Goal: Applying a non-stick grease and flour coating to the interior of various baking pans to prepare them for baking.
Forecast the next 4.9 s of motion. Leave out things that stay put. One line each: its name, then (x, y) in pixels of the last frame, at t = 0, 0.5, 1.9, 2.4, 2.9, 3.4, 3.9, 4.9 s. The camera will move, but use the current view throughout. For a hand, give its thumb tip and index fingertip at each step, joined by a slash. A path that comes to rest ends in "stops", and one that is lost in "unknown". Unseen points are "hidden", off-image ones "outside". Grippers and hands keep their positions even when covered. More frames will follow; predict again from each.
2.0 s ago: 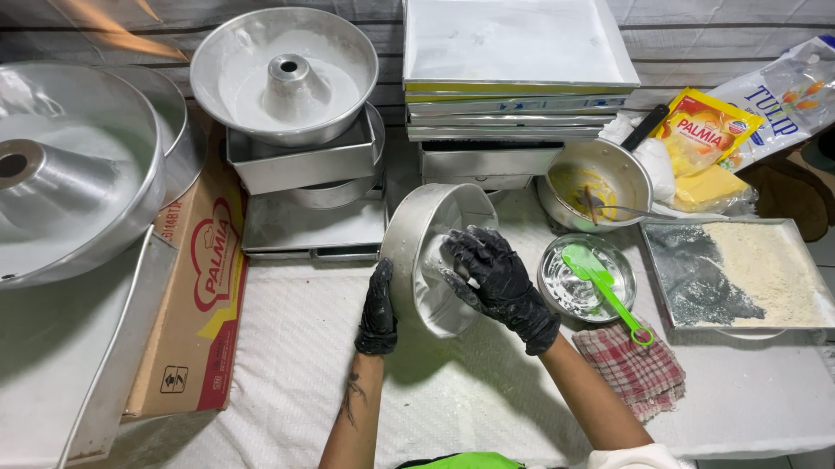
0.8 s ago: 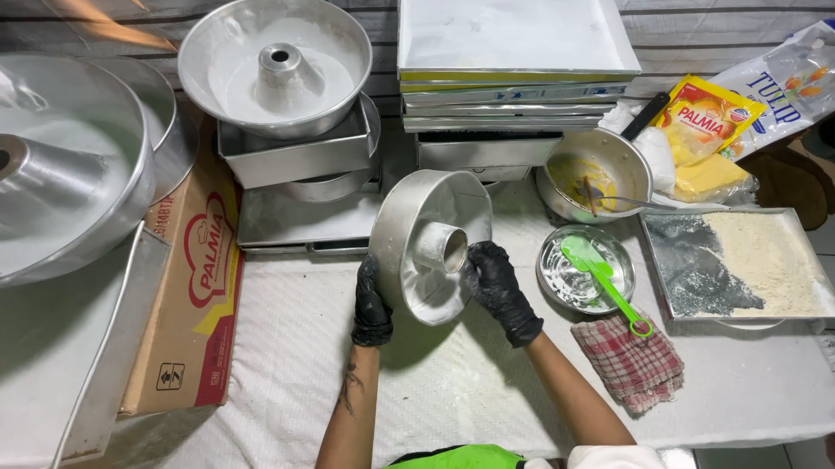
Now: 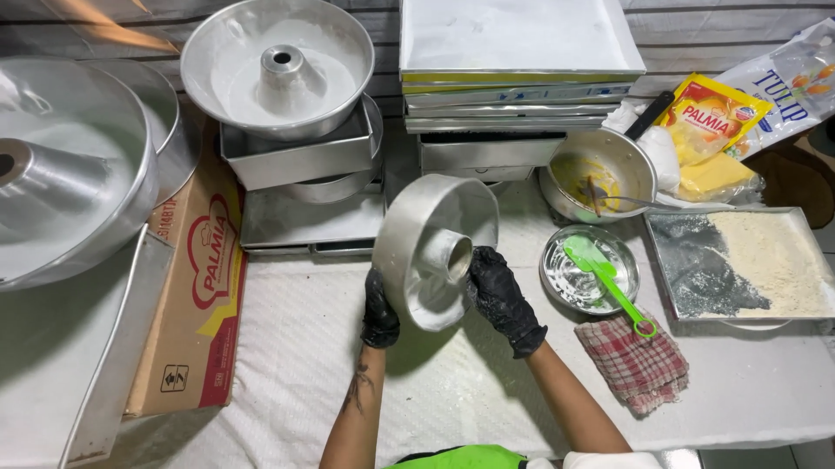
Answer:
small fluted aluminium ring cake pan: (436, 251) (444, 253) (445, 264) (449, 266) (449, 263) (447, 260) (449, 260) (446, 268)
left hand: (385, 290)/(375, 270) (392, 286)/(391, 268) (386, 291)/(390, 268) (390, 296)/(397, 273) (391, 295)/(396, 272) (392, 291)/(395, 270) (391, 291)/(395, 269) (382, 280)/(384, 261)
right hand: (468, 279)/(466, 268) (438, 305)/(458, 277) (441, 259)/(445, 262) (460, 253)/(460, 247) (455, 278)/(457, 250) (436, 278)/(440, 247) (434, 277)/(438, 245) (446, 294)/(448, 250)

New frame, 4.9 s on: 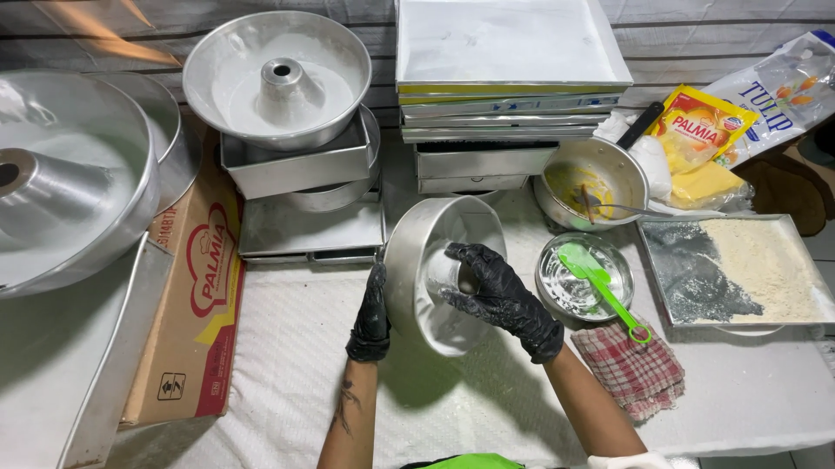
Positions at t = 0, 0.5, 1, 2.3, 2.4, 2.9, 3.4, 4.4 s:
small fluted aluminium ring cake pan: (445, 274) (448, 286) (441, 281) (422, 262) (417, 266) (413, 267) (412, 265) (430, 269)
left hand: (382, 286)/(384, 267) (389, 290)/(396, 269) (375, 289)/(384, 269) (356, 286)/(364, 270) (354, 286)/(362, 270) (339, 292)/(347, 268) (331, 285)/(337, 269) (370, 290)/(369, 271)
right hand: (445, 298)/(447, 255) (457, 267)/(454, 263) (436, 298)/(437, 269) (472, 256)/(467, 240) (471, 262)/(462, 241) (484, 259)/(475, 242) (496, 258)/(483, 239) (457, 271)/(461, 259)

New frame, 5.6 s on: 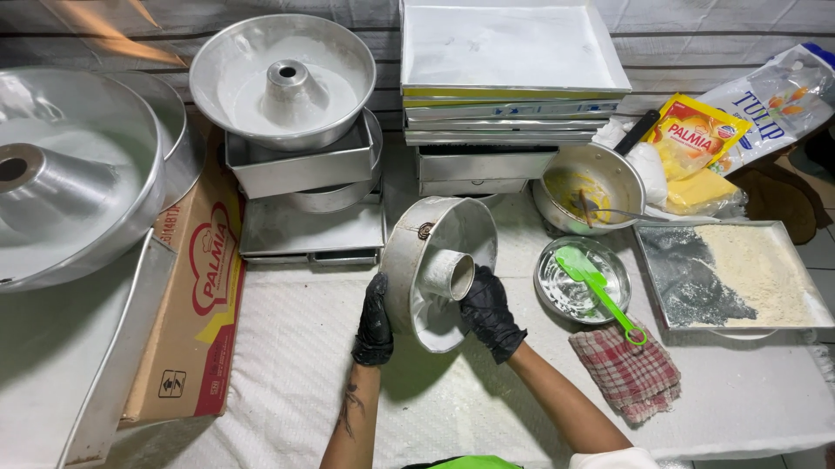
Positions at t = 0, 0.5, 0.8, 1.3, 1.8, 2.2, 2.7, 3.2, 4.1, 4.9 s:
small fluted aluminium ring cake pan: (440, 272) (444, 276) (445, 277) (445, 276) (446, 277) (444, 275) (445, 277) (441, 275) (446, 289) (438, 280)
left hand: (377, 295)/(384, 275) (382, 297)/(391, 280) (385, 298)/(396, 280) (385, 298)/(395, 279) (384, 297)/(394, 279) (384, 297)/(393, 279) (384, 298)/(393, 280) (381, 299)/(387, 279) (380, 296)/(386, 275) (365, 258)/(373, 231)
right hand: (456, 282)/(463, 274) (458, 267)/(454, 262) (462, 269)/(462, 263) (457, 281)/(454, 274) (454, 287)/(446, 267) (454, 287)/(449, 269) (439, 277)/(438, 265) (430, 303)/(431, 260) (455, 272)/(447, 269) (433, 308)/(450, 266)

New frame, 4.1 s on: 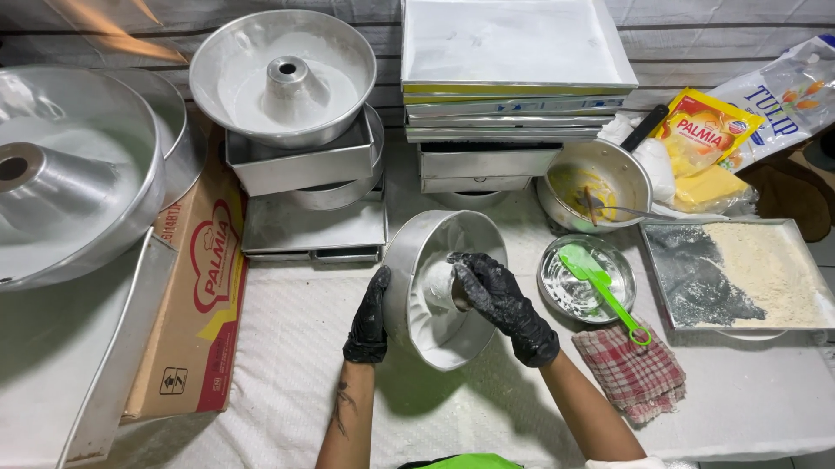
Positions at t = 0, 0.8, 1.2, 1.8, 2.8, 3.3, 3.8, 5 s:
small fluted aluminium ring cake pan: (446, 287) (437, 279) (433, 280) (434, 287) (425, 278) (433, 267) (428, 274) (427, 268)
left hand: (380, 293)/(387, 272) (364, 255)/(373, 229) (364, 256)/(371, 234) (374, 296)/(381, 277) (368, 296)/(372, 276) (379, 277)/(376, 253) (373, 292)/(375, 271) (373, 281)/(379, 259)
right hand: (454, 271)/(446, 267) (431, 307)/(449, 264) (430, 307)/(435, 268) (422, 302)/(424, 263) (433, 288)/(429, 261) (431, 299)/(446, 255) (467, 255)/(462, 239) (437, 291)/(449, 282)

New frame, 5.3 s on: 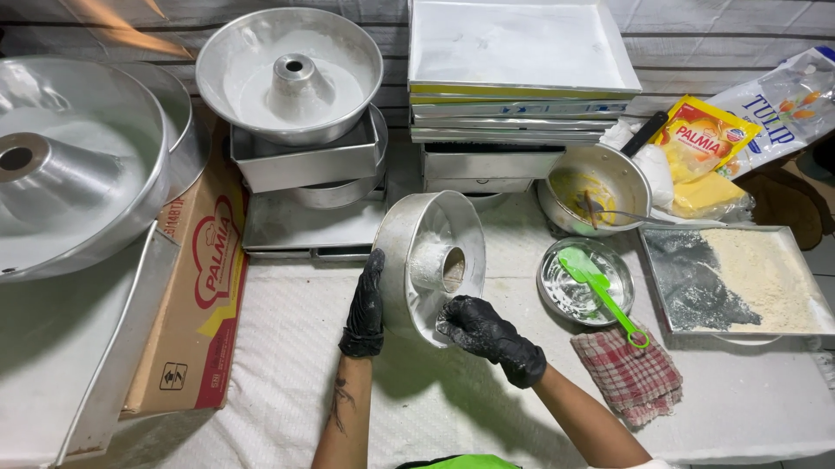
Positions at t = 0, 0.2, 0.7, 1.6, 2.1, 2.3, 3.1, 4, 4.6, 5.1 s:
small fluted aluminium ring cake pan: (429, 267) (434, 271) (439, 275) (440, 274) (439, 276) (439, 275) (435, 274) (437, 275) (451, 270) (457, 271)
left hand: (377, 279)/(383, 260) (384, 281)/(392, 262) (393, 289)/(405, 271) (387, 287)/(398, 267) (385, 287)/(396, 266) (387, 287)/(398, 267) (376, 282)/(388, 261) (379, 288)/(389, 269) (382, 265)/(386, 238) (409, 283)/(387, 235)
right hand: (440, 328)/(443, 322) (442, 291)/(445, 294) (463, 281)/(454, 269) (465, 287)/(451, 261) (461, 293)/(441, 276) (460, 290)/(442, 272) (424, 296)/(419, 266) (436, 265)/(432, 262) (443, 289)/(449, 251) (455, 289)/(450, 264)

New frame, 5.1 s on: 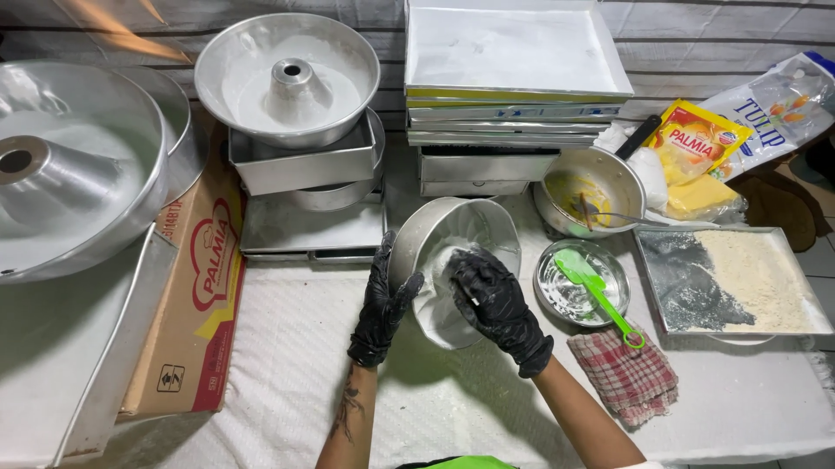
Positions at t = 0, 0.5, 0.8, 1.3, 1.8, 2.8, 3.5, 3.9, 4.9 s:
small fluted aluminium ring cake pan: (454, 271) (453, 271) (430, 266) (460, 269) (465, 272) (470, 259) (458, 261) (457, 264) (463, 254)
left hand: (407, 283)/(385, 236) (396, 273)/(378, 241) (370, 285)/(364, 261) (377, 301)/(373, 281) (401, 301)/(383, 274) (400, 315)/(400, 294) (387, 301)/(377, 272) stops
right hand: (452, 289)/(448, 263) (446, 304)/(458, 255) (481, 273)/(481, 265) (524, 276)/(543, 253) (531, 279)/(549, 257) (526, 267)/(539, 269) (498, 286)/(500, 282) (491, 276)/(494, 281) (488, 271)/(496, 284)

